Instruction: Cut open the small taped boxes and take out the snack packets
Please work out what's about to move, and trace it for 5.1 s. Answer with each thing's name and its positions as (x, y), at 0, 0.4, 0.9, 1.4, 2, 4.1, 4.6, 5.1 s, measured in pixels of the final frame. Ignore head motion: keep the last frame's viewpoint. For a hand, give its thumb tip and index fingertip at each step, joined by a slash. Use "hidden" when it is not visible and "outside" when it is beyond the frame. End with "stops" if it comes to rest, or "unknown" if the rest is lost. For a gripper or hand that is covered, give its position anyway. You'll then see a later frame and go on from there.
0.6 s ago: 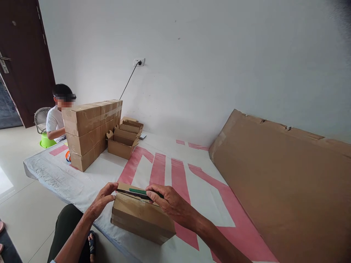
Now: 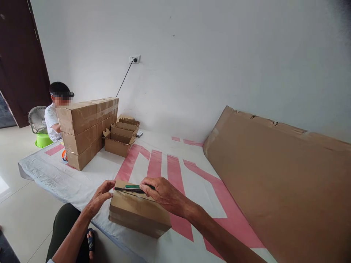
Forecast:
green-handled knife: (133, 188) (140, 186) (159, 188) (205, 196) (208, 237) hidden hidden hidden
left hand: (112, 196)/(119, 185) (117, 201)/(118, 179) (119, 202)/(119, 178) (119, 197)/(118, 176) (118, 196)/(117, 176) (113, 211)/(122, 206) (121, 210)/(121, 191) (118, 211)/(113, 185)
right hand: (140, 183)/(144, 196) (143, 187)/(145, 193) (152, 187)/(154, 194) (191, 193)/(189, 198) (209, 247)/(202, 234) (149, 177)/(156, 182) (145, 201)/(150, 201) (147, 210)/(147, 203)

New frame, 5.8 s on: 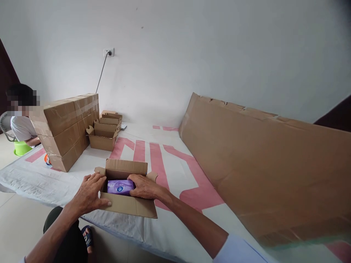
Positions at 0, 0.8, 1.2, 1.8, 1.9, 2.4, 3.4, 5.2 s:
small taped cardboard box: (126, 192) (128, 191) (128, 191) (128, 191) (128, 191) (128, 191) (128, 191) (101, 174)
purple snack packet: (121, 188) (128, 173) (127, 159) (128, 145) (128, 145) (126, 140) (82, 133) (96, 146)
left hand: (111, 203)/(109, 182) (120, 181)/(122, 162) (119, 165)/(121, 155) (119, 151)/(117, 144) (119, 151)/(117, 144) (119, 144)/(117, 141) (75, 144)/(75, 135) (104, 193)/(101, 193)
right hand: (132, 193)/(128, 185) (139, 160)/(136, 162) (140, 156)/(135, 147) (138, 144)/(140, 148) (138, 143)/(140, 148) (132, 138)/(136, 143) (126, 156)/(125, 142) (117, 193)/(120, 181)

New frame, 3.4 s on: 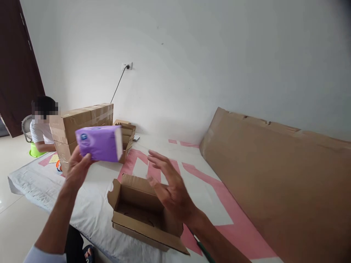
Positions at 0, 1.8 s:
small taped cardboard box: (145, 216) (111, 187)
purple snack packet: (100, 144) (108, 155)
left hand: (91, 154)/(91, 144) (114, 210)/(110, 209)
right hand: (148, 175)/(146, 158) (129, 213)/(132, 198)

